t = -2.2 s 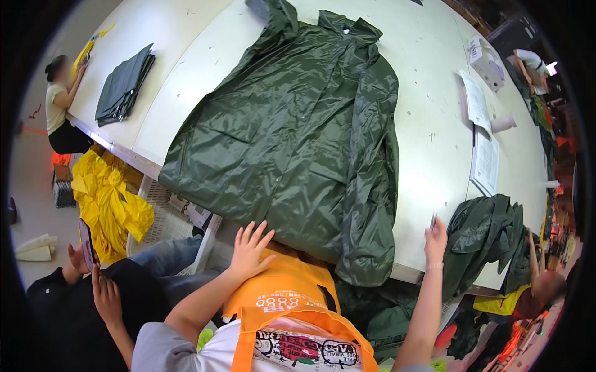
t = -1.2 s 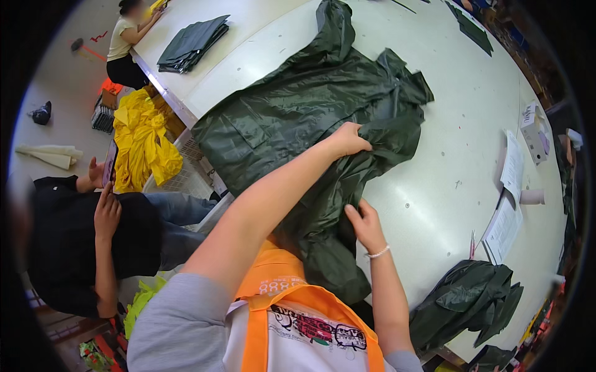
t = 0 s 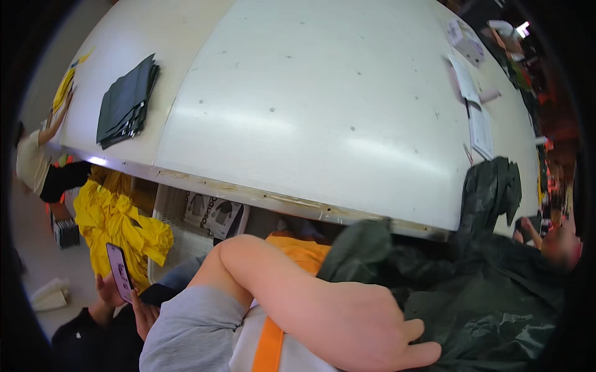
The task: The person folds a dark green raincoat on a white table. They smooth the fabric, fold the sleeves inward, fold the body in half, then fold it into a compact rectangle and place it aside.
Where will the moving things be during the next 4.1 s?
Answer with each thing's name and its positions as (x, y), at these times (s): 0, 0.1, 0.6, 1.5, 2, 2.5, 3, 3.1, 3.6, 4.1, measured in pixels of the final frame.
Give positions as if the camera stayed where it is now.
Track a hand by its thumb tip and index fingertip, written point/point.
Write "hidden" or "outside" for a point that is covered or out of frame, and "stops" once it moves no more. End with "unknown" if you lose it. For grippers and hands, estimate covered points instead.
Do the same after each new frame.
dark green raincoat: (466, 302) (461, 295) (296, 148) (302, 142) (275, 124) (283, 125) (283, 125) (283, 125) (278, 130) (279, 123)
left hand: (378, 371)/(398, 343) outside/(372, 329) (213, 232)/(193, 226) (193, 134)/(185, 136) (159, 125)/(158, 128) (93, 102)/(92, 102) (152, 164)/(144, 169) (173, 201)/(167, 215) (163, 208)/(165, 213) (164, 117)/(169, 127)
right hand: (498, 236)/(502, 227) (525, 210)/(529, 200) (288, 64)/(289, 47) (381, 96)/(386, 82) (353, 125)/(354, 104) (414, 11)/(412, 10) (332, 100)/(335, 80) (331, 148)/(341, 127) (334, 157)/(341, 135) (344, 165)/(351, 142)

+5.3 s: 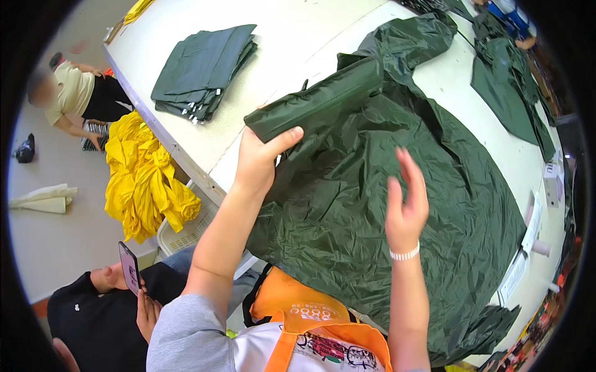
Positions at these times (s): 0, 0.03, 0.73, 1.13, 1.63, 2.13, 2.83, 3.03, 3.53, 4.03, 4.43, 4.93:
dark green raincoat: (382, 205) (379, 207) (373, 203) (380, 193) (434, 208) (446, 239) (473, 304) (473, 304) (473, 304) (473, 304) (371, 219) (372, 224)
left hand: (298, 128)/(287, 106) (305, 136)/(292, 112) (292, 138)/(284, 115) (291, 148)/(279, 116) (316, 100)/(305, 77) (307, 206)/(298, 179) (356, 265)/(353, 246) (356, 281)/(353, 262) (360, 282)/(353, 264) (315, 247)/(303, 231) (237, 165)/(219, 156) (200, 183)/(190, 179)
right hand: (393, 190)/(404, 166) (383, 164)/(394, 138) (377, 139)/(372, 150) (396, 255)/(412, 240) (433, 256)/(449, 249) (447, 335)/(443, 336) (453, 335)/(468, 340) (459, 336)/(470, 336) (470, 330)/(483, 340) (425, 294)/(441, 282) (418, 306)/(434, 295) (411, 326)/(428, 319)

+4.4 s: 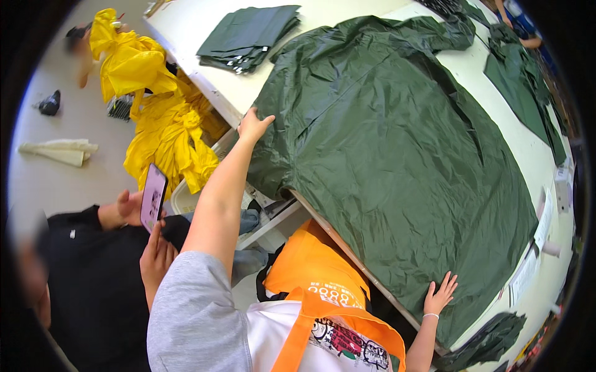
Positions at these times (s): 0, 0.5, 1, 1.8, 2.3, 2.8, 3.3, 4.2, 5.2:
dark green raincoat: (396, 158) (397, 161) (385, 167) (405, 144) (395, 147) (389, 152) (392, 157) (395, 161) (401, 171)
left hand: (271, 117)/(254, 110) (232, 134)/(222, 131) (232, 169)/(234, 169) (277, 70)/(267, 63) (257, 110)/(249, 106) (258, 112)/(248, 106) (256, 115)/(246, 108) (356, 130)/(346, 119) (355, 129)/(342, 117)
right hand: (434, 283)/(450, 272) (425, 305)/(443, 299) (417, 332)/(422, 328) (490, 249)/(495, 241) (446, 258)/(458, 242) (268, 189)/(281, 181) (430, 218)/(432, 220) (386, 141)/(386, 142) (445, 182)/(445, 182)

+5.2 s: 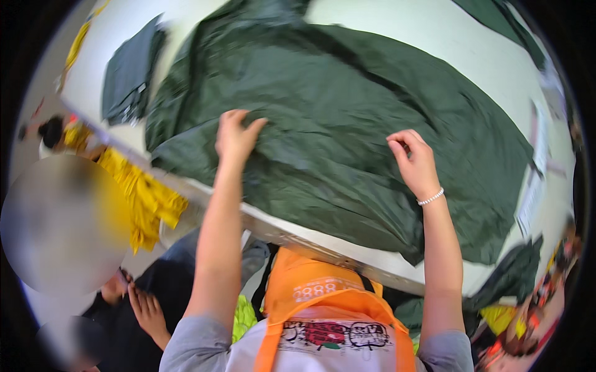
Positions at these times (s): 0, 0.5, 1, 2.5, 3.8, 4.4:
dark green raincoat: (340, 139) (400, 152) (371, 156) (309, 132) stops
small pink thread snips: hidden (506, 230) hidden (280, 100) hidden (279, 108)
left hand: (262, 121)/(245, 114) (229, 116)/(203, 110) (260, 125)/(240, 100) (273, 115)/(269, 106) (242, 145)/(240, 144) (256, 146)/(240, 118)
right hand: (393, 143)/(394, 142) (505, 238)/(508, 234) (519, 222)/(519, 223) (276, 107)/(282, 104) (290, 103)/(297, 104) (278, 112)/(282, 110)

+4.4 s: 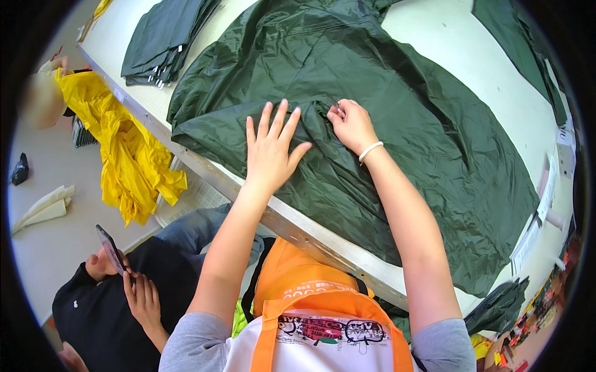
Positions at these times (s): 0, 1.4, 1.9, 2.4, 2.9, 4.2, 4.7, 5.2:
dark green raincoat: (359, 144) (456, 202) (429, 181) (410, 204) (372, 168) (381, 155) (403, 169) (384, 206)
small pink thread snips: (337, 111) (491, 285) (491, 285) (491, 285) (491, 285) (491, 285) hidden hidden
left hand: (306, 143)/(296, 110) (412, 169)/(408, 157) (414, 161)/(412, 144) (400, 174)/(406, 162) (314, 131)/(320, 100) (296, 53)/(298, 23) outside (208, 120)/(207, 99)
right hand: (332, 113)/(336, 112) (501, 245)/(506, 241) (490, 273)/(490, 271) (433, 277)/(448, 268) (458, 266)/(451, 266) (483, 193)/(492, 177) (504, 196)/(511, 189) (446, 291)/(458, 272)

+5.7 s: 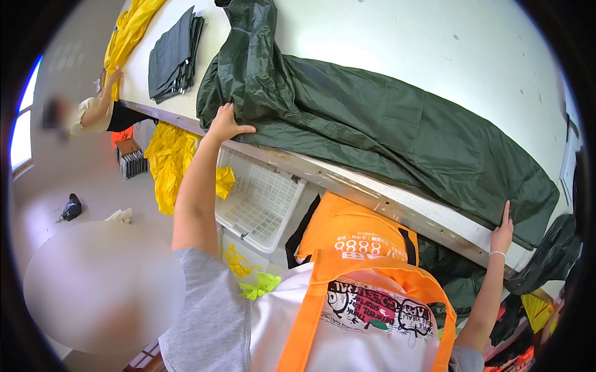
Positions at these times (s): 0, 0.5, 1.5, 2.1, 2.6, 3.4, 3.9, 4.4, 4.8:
dark green raincoat: (368, 126) (360, 121) (298, 104) (314, 106) (316, 102) (329, 113) (348, 120) (426, 139) (426, 140)
left hand: (252, 129)/(237, 106) (242, 114)/(236, 101) (207, 76)/(204, 62) (217, 111)/(208, 97) (220, 74)/(220, 58) (211, 63)/(206, 53) (208, 84)/(215, 81) (316, 102)/(325, 65) (328, 82)/(321, 55)
right hand: (502, 231)/(509, 200) (401, 165)/(401, 146) (372, 5)/outside (328, 134)/(335, 107) outside (528, 327)/(531, 322) unknown

